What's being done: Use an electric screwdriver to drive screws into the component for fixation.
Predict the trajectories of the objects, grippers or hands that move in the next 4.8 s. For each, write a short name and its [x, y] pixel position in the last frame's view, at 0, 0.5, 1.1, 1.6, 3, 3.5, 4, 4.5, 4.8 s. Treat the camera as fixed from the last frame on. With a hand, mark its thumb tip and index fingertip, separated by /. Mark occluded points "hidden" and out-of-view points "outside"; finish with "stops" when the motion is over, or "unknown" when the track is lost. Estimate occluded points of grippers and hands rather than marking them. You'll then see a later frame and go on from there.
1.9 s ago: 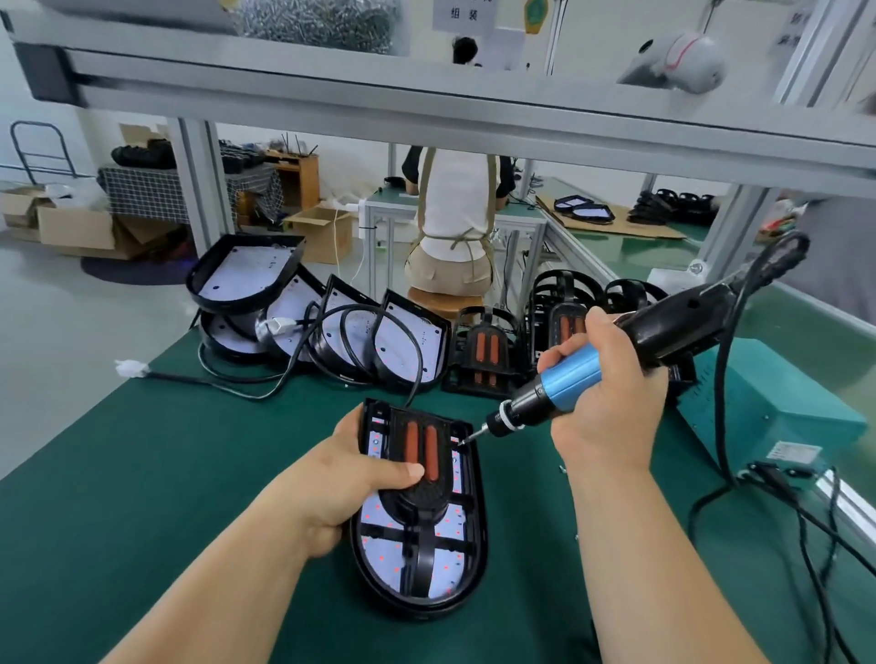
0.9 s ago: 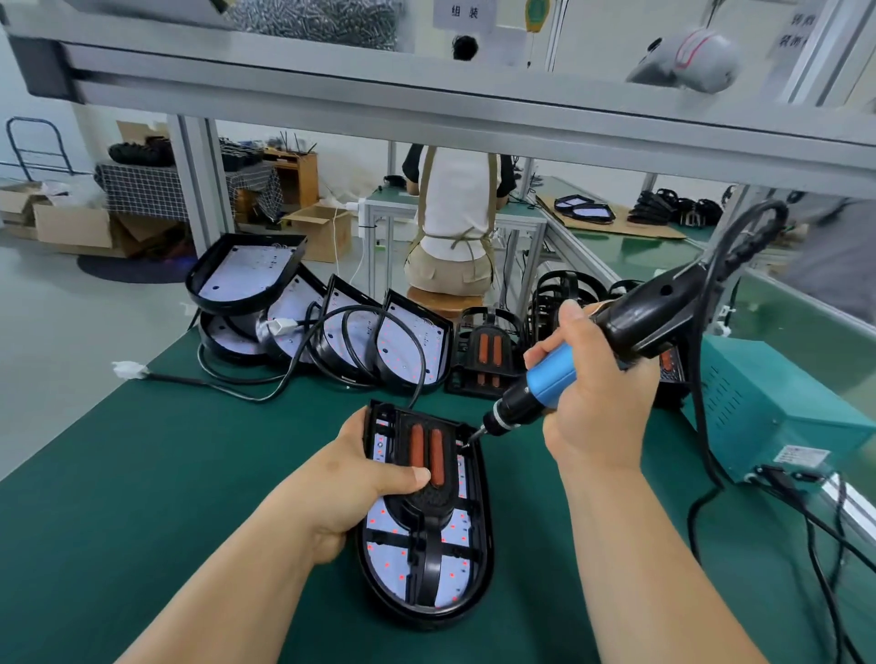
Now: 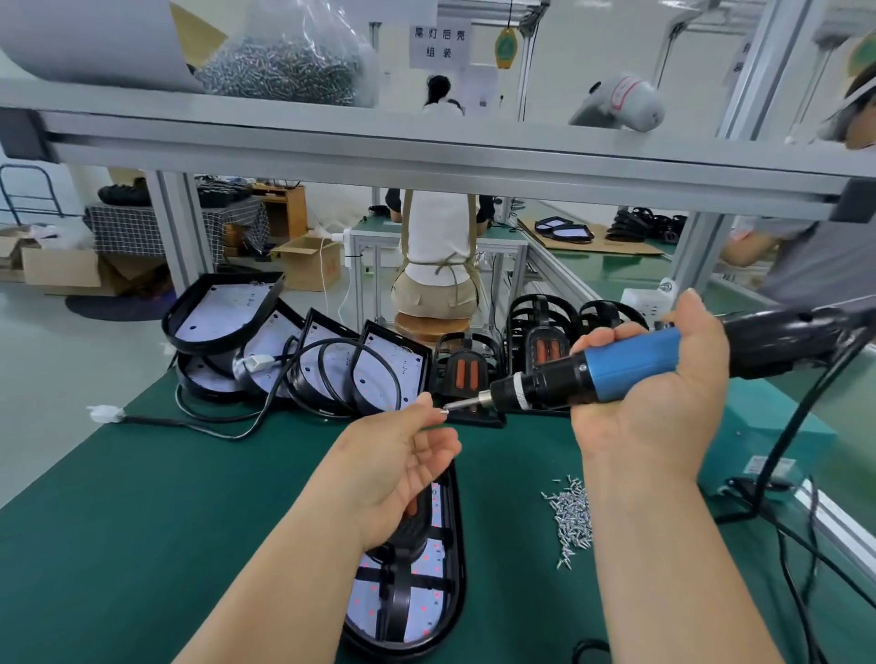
blue and black electric screwdriver: [664, 356] [654, 358] [654, 359] [654, 358] [600, 368] [591, 364] [586, 364] [569, 366] [556, 370]
small silver screw: [442, 408] [439, 407] [439, 401] [434, 403] [445, 470] [447, 473] [440, 477] [435, 479] [431, 477]
left hand: [433, 401]/[445, 416] [432, 397]/[443, 415] [445, 406]/[450, 406] [434, 410]/[445, 389] [404, 502]/[414, 501] [406, 501]/[402, 493] [402, 502]/[403, 497] [412, 501]/[391, 489] [415, 494]/[391, 482]
right hand: [665, 295]/[656, 317] [653, 296]/[652, 322] [680, 311]/[639, 321] [657, 293]/[647, 322] [553, 336]/[565, 355] [545, 332]/[561, 350] [540, 332]/[555, 348] [523, 332]/[539, 340] [504, 335]/[505, 362]

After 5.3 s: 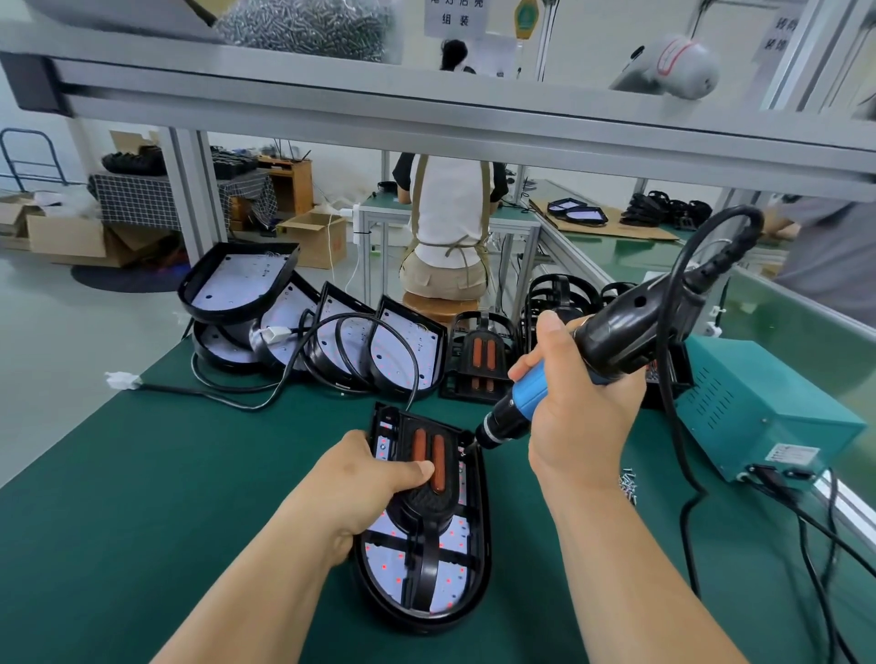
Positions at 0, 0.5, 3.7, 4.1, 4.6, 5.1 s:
blue and black electric screwdriver: [597, 348] [596, 347] [723, 359] [716, 360] [696, 359] [576, 353]
black tail light assembly with orange strips: [423, 515] [422, 514] [387, 496] [387, 496] [387, 496] [422, 516]
small silver screw: hidden hidden [505, 400] [504, 403] [482, 392] [396, 421]
left hand: [439, 469]/[415, 458] [439, 469]/[412, 457] [491, 401]/[494, 392] [487, 396]/[490, 389] [359, 360]/[347, 350] [415, 480]/[413, 455]
right hand: [542, 315]/[548, 351] [542, 314]/[546, 350] [746, 310]/[719, 332] [728, 295]/[708, 325] [708, 302]/[692, 324] [577, 294]/[577, 320]

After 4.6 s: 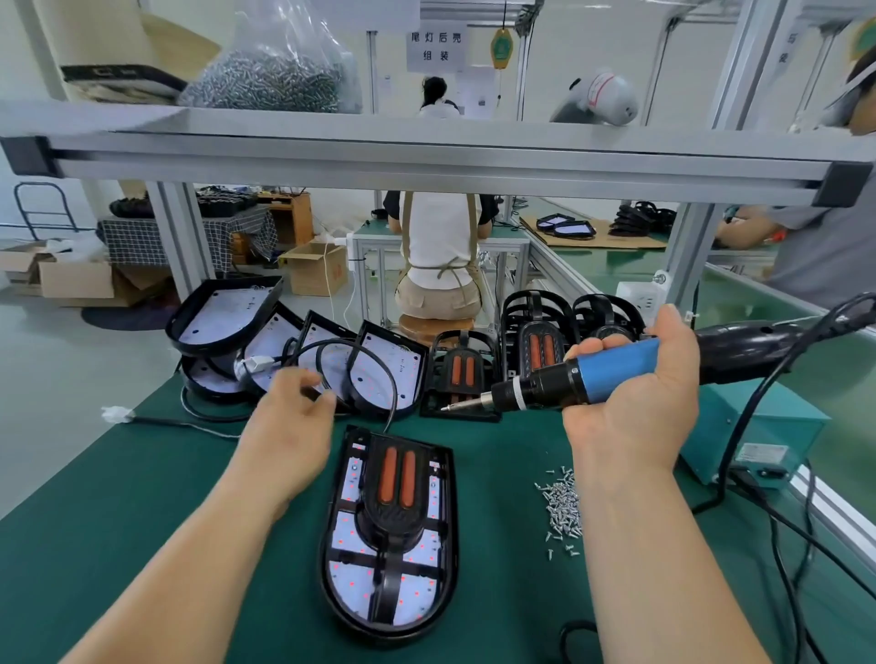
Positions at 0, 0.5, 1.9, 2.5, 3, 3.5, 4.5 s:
blue and black electric screwdriver: [641, 364] [521, 366] [415, 316] [415, 302] [397, 304] [399, 306] [636, 428]
black tail light assembly with orange strips: [391, 531] [399, 532] [408, 515] stops
small silver screw: [445, 408] [358, 440] [320, 437] [328, 437] [315, 437] [316, 439] hidden
left hand: [330, 383]/[320, 375] [388, 498]/[388, 473] [395, 486]/[395, 459] [395, 484]/[392, 456] [393, 487]/[394, 460] [394, 485]/[394, 462] [400, 458]/[382, 450]
right hand: [644, 310]/[636, 331] [516, 311]/[521, 335] [371, 284]/[385, 302] [374, 278]/[388, 288] [354, 277]/[367, 284] [359, 280]/[370, 294] [641, 373]/[649, 392]

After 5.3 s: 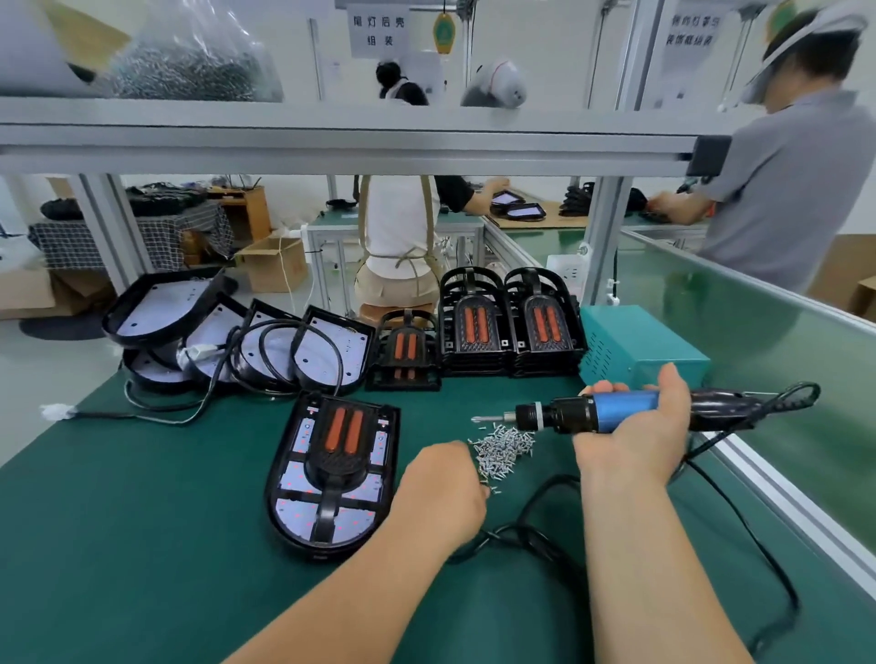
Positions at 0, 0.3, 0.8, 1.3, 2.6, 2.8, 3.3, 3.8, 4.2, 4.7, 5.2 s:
blue and black electric screwdriver: [635, 411] [633, 407] [626, 404] [623, 401] [623, 398] [623, 396] [625, 394] [597, 391] [518, 394] [514, 393] [503, 369]
black tail light assembly with orange strips: [333, 472] [333, 472] [333, 472] [333, 472] [333, 472] [333, 472] [333, 472] [333, 472] [338, 474] [353, 438] [352, 440]
small silver screw: hidden hidden [457, 413] [456, 412] [455, 414] [457, 413] [458, 412] [430, 424] [381, 476] [386, 461] [374, 463]
left hand: [483, 479]/[464, 474] [462, 481]/[469, 493] [454, 410]/[456, 408] [449, 413]/[457, 400] [448, 409]/[454, 404] [450, 409]/[454, 405] [457, 405]/[457, 405] [319, 418]/[267, 392] [361, 512]/[298, 429] [375, 475]/[336, 411] [374, 469]/[356, 422]
right hand: [654, 359]/[638, 383] [650, 357]/[635, 381] [650, 353]/[633, 376] [649, 349]/[629, 373] [648, 345]/[631, 371] [650, 345]/[632, 370] [649, 340]/[631, 364] [617, 336]/[603, 358] [511, 339]/[514, 357] [511, 341]/[515, 360] [465, 336]/[477, 352]

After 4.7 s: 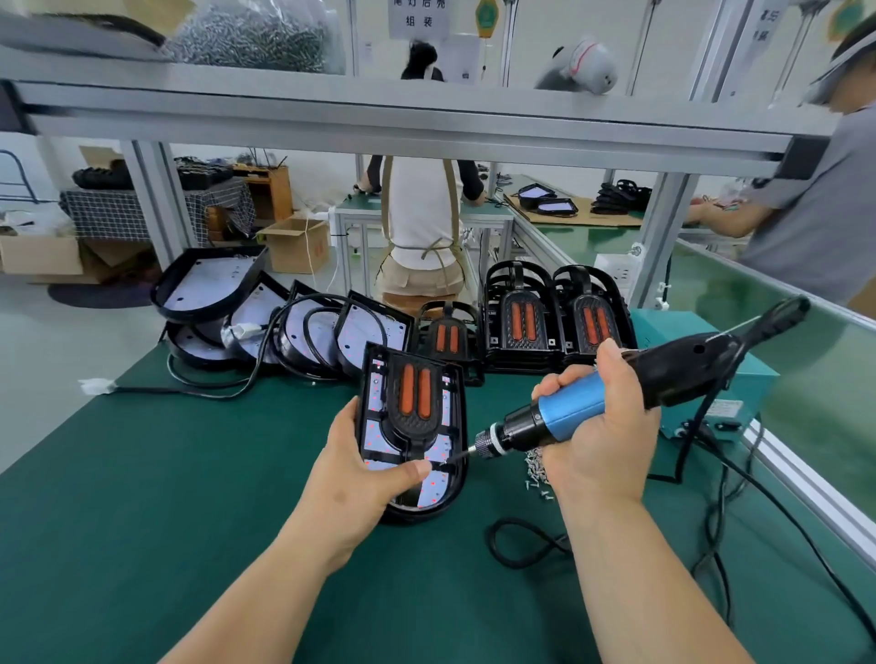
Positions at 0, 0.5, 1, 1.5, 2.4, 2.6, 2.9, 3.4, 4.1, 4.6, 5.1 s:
blue and black electric screwdriver: [591, 398] [586, 374] [563, 357] [557, 362] [564, 367] [578, 381] [598, 404] [645, 417] [656, 424] [664, 425] [672, 429]
left hand: [431, 472]/[386, 401] [428, 465]/[405, 414] [425, 462]/[408, 423] [427, 463]/[412, 422] [427, 464]/[409, 423] [426, 466]/[408, 424] [427, 463]/[406, 421] [491, 444]/[484, 429] [528, 480]/[515, 465] [532, 464]/[545, 473] [507, 413]/[511, 424]
right hand: [590, 343]/[596, 364] [547, 335]/[557, 353] [527, 328]/[534, 344] [512, 330]/[524, 359] [521, 337]/[535, 368] [541, 341]/[554, 363] [603, 349]/[608, 366] [666, 365]/[655, 389] [683, 373]/[670, 395] [698, 374]/[678, 397] [714, 382]/[685, 407]

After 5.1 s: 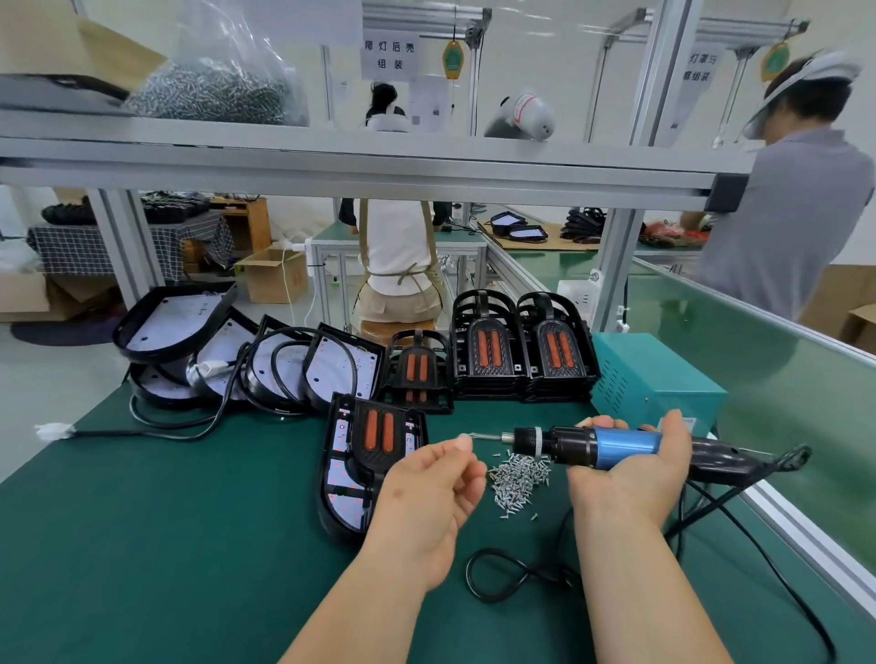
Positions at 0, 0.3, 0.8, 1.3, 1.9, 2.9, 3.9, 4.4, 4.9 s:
blue and black electric screwdriver: [627, 449] [623, 449] [619, 442] [617, 443] [617, 441] [571, 435] [507, 405] [552, 412] [550, 414]
small silver screw: [465, 437] [451, 439] [453, 438] [454, 442] [457, 444] [405, 462] [366, 474] [381, 457] [378, 457]
left hand: [469, 441]/[472, 452] [448, 433]/[456, 430] [445, 433]/[445, 425] [445, 432]/[441, 425] [449, 436]/[447, 430] [404, 508]/[401, 482] [403, 501]/[400, 474] [381, 476]/[358, 409] [392, 474]/[383, 456]
right hand: [661, 402]/[638, 427] [658, 401]/[634, 425] [650, 397]/[619, 416] [651, 391]/[625, 413] [649, 391]/[625, 413] [592, 379]/[575, 404] [505, 353]/[508, 371] [567, 355]/[554, 376] [568, 357]/[551, 385]

